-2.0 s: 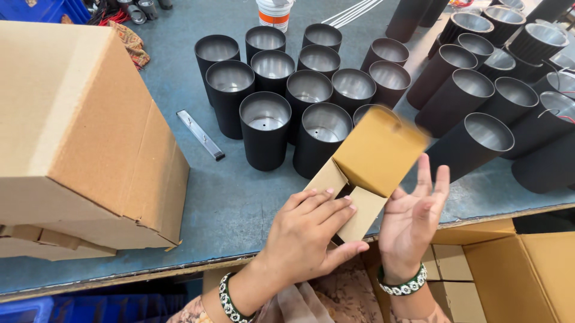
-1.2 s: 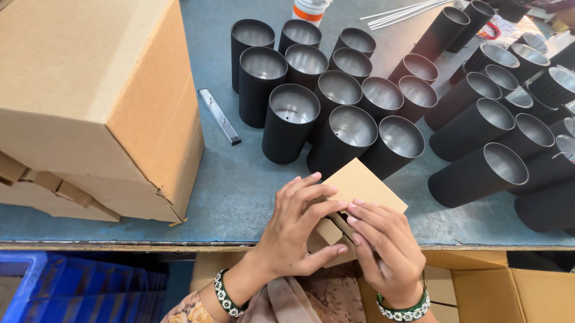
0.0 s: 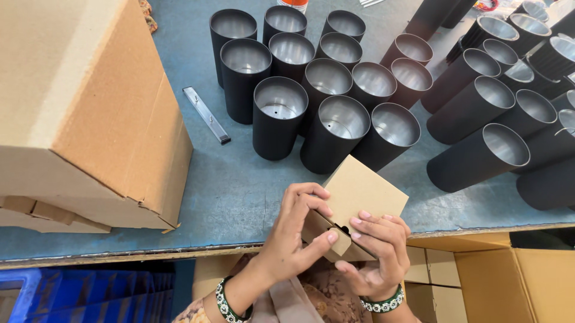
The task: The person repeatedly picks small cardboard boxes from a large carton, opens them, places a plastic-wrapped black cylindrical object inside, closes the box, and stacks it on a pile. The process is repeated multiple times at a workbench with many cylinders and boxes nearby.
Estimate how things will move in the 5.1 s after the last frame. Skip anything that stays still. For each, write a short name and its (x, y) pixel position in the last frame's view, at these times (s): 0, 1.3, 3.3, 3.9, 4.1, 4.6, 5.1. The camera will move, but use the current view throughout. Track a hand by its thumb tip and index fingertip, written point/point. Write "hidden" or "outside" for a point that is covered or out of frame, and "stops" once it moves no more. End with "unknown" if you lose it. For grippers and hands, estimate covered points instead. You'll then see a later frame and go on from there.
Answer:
small cardboard box: (357, 208) (377, 232) hidden hidden hidden hidden hidden
small cardboard box: hidden hidden hidden (387, 257) (390, 253) (390, 259) (475, 313)
left hand: (336, 235)/(327, 211) (351, 255)/(353, 199) (257, 287)/(281, 268) (322, 241)/(326, 227) (328, 244)/(331, 229) (331, 249)/(332, 236) (312, 234)/(314, 227)
right hand: (336, 259)/(357, 235) (369, 211)/(400, 208) (391, 286)/(400, 275) (387, 288)/(392, 266) (374, 259)/(378, 237) (375, 286)/(375, 261) outside/(518, 292)

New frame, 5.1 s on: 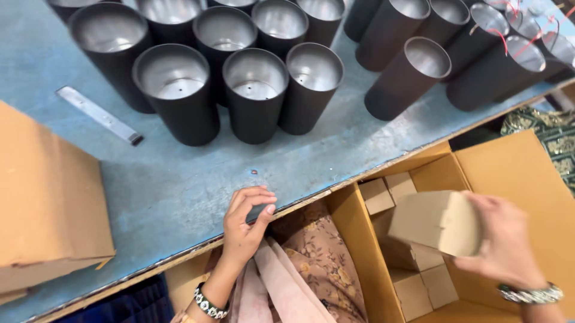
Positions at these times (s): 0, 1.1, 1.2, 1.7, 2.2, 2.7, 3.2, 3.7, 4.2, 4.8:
small cardboard box: (436, 223) (301, 187) (297, 186) (289, 181) (287, 182) (295, 177) (299, 170) (298, 170) (299, 174) (289, 171)
black metal cylinder: hidden hidden hidden hidden hidden (289, 176) (289, 173) (286, 177) (287, 169) (287, 160)
clear plastic bag: hidden hidden hidden hidden hidden (289, 176) (289, 173) (286, 177) (285, 167) (283, 156)
left hand: (272, 207)/(272, 200) (290, 188)/(274, 155) (279, 189)/(266, 158) (270, 203)/(262, 189) (270, 199)/(264, 191) (273, 197)/(269, 190) (267, 199)/(264, 191) (254, 201)/(246, 177) (290, 169)/(283, 134) (239, 130)/(249, 121)
right hand: (450, 256)/(466, 193) (320, 225)/(273, 142) (320, 222)/(271, 143) (320, 221)/(261, 156) (277, 185)/(265, 136) (319, 133)/(298, 95) (369, 56)/(354, 59) (362, 107)/(366, 91) (296, 216)/(296, 189) (305, 224)/(292, 152)

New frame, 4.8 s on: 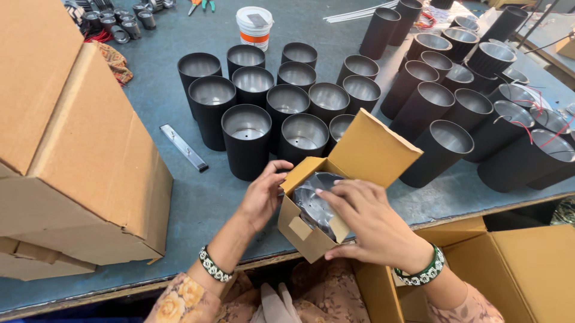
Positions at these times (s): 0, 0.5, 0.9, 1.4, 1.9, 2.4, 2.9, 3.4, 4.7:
small cardboard box: (319, 211) (325, 209) (315, 209) (315, 209) (315, 209) (315, 209) (315, 212) (312, 207) (364, 201)
black metal cylinder: (319, 202) (329, 203) (319, 194) (319, 194) (319, 194) (319, 194) (328, 190) (315, 177) (271, 173)
clear plastic bag: (316, 197) (328, 200) (316, 189) (317, 187) (324, 191) (336, 183) (330, 173) (327, 176) (381, 168)
left hand: (283, 172)/(292, 166) (283, 188)/(292, 176) (263, 197)/(259, 172) (301, 160)/(303, 153) (314, 189)/(315, 182) (317, 188)/(317, 192) (327, 211)/(318, 201) (308, 205)/(299, 199) (272, 195)/(272, 169)
right hand: (327, 260)/(325, 191) (310, 268)/(362, 232) (369, 212)/(378, 189) (340, 204)/(327, 193) (346, 199)/(324, 188) (390, 189)/(389, 174) (314, 228)/(339, 169) (301, 224)/(339, 176) (362, 231)/(402, 185)

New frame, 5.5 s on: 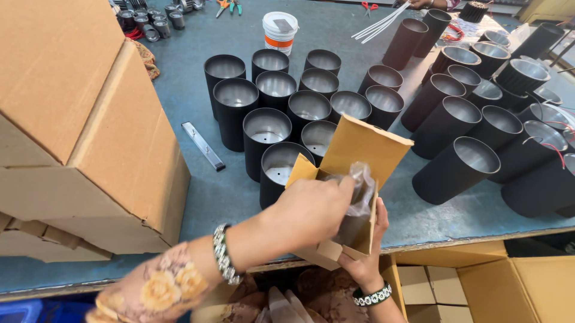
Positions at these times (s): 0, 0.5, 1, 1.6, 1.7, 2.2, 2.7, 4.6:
small cardboard box: (340, 220) (338, 221) (338, 222) (335, 216) (330, 225) (325, 219) (325, 218) (256, 274)
clear plastic bag: (358, 193) (354, 216) (331, 215) hidden hidden hidden hidden hidden
left hand: (338, 217)/(345, 193) (327, 228)/(331, 217) (334, 244)/(325, 198) (348, 264)/(335, 225) (336, 258)/(327, 224) (319, 257)/(308, 221) (311, 239)/(304, 224) outside/(211, 277)
right hand: (337, 250)/(380, 200) (334, 250)/(382, 199) (321, 250)/(373, 205) (390, 198)/(381, 167) (361, 218)/(358, 191) (335, 251)/(327, 229) (318, 260)/(325, 234) (363, 252)/(357, 242)

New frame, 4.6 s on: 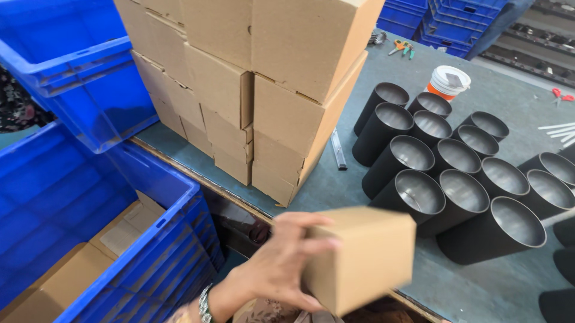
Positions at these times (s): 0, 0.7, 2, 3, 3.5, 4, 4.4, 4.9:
small cardboard box: (359, 258) (325, 181) stops
small cardboard box: hidden hidden outside outside (466, 281) (457, 268) (444, 264) (443, 284)
black metal cylinder: (406, 199) (406, 199) (406, 199) (406, 199) (410, 201) (435, 187) (444, 184) (444, 184)
left hand: (320, 305)/(327, 237) (339, 231)/(292, 196) outside outside (407, 244)/(381, 179) (434, 220)/(403, 167) (425, 259)/(442, 247) (409, 306)/(405, 278)
right hand: outside/(433, 315) outside outside outside outside/(500, 245) (447, 301)/(467, 244) (415, 277)/(473, 225) (440, 291)/(466, 239)

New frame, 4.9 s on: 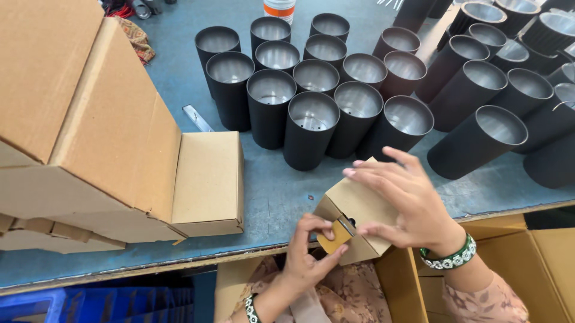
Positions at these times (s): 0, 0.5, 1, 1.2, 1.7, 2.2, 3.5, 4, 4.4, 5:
small cardboard box: (359, 215) (355, 215) (360, 207) (352, 202) (333, 206) (340, 205) (351, 212) (339, 208) (337, 219) (337, 219)
clear plastic bag: hidden hidden hidden hidden hidden (334, 217) (356, 201) (342, 194) (342, 200) (353, 199)
left hand: (346, 246)/(331, 226) (348, 245)/(341, 231) (351, 232)/(347, 223) (346, 227)/(341, 223) (329, 248)/(327, 252) (330, 265)/(324, 255) (339, 194)/(338, 164) (286, 186)/(296, 174) (330, 202)/(334, 194) (354, 217)/(341, 201)
right hand: (358, 231)/(355, 169) (354, 222)/(364, 152) (355, 214)/(355, 147) (348, 204)/(344, 145) (341, 222)/(318, 150) (399, 98)/(388, 80) (393, 232)/(406, 214) (383, 230)/(380, 223) (347, 217)/(344, 196) (374, 211)/(363, 199)

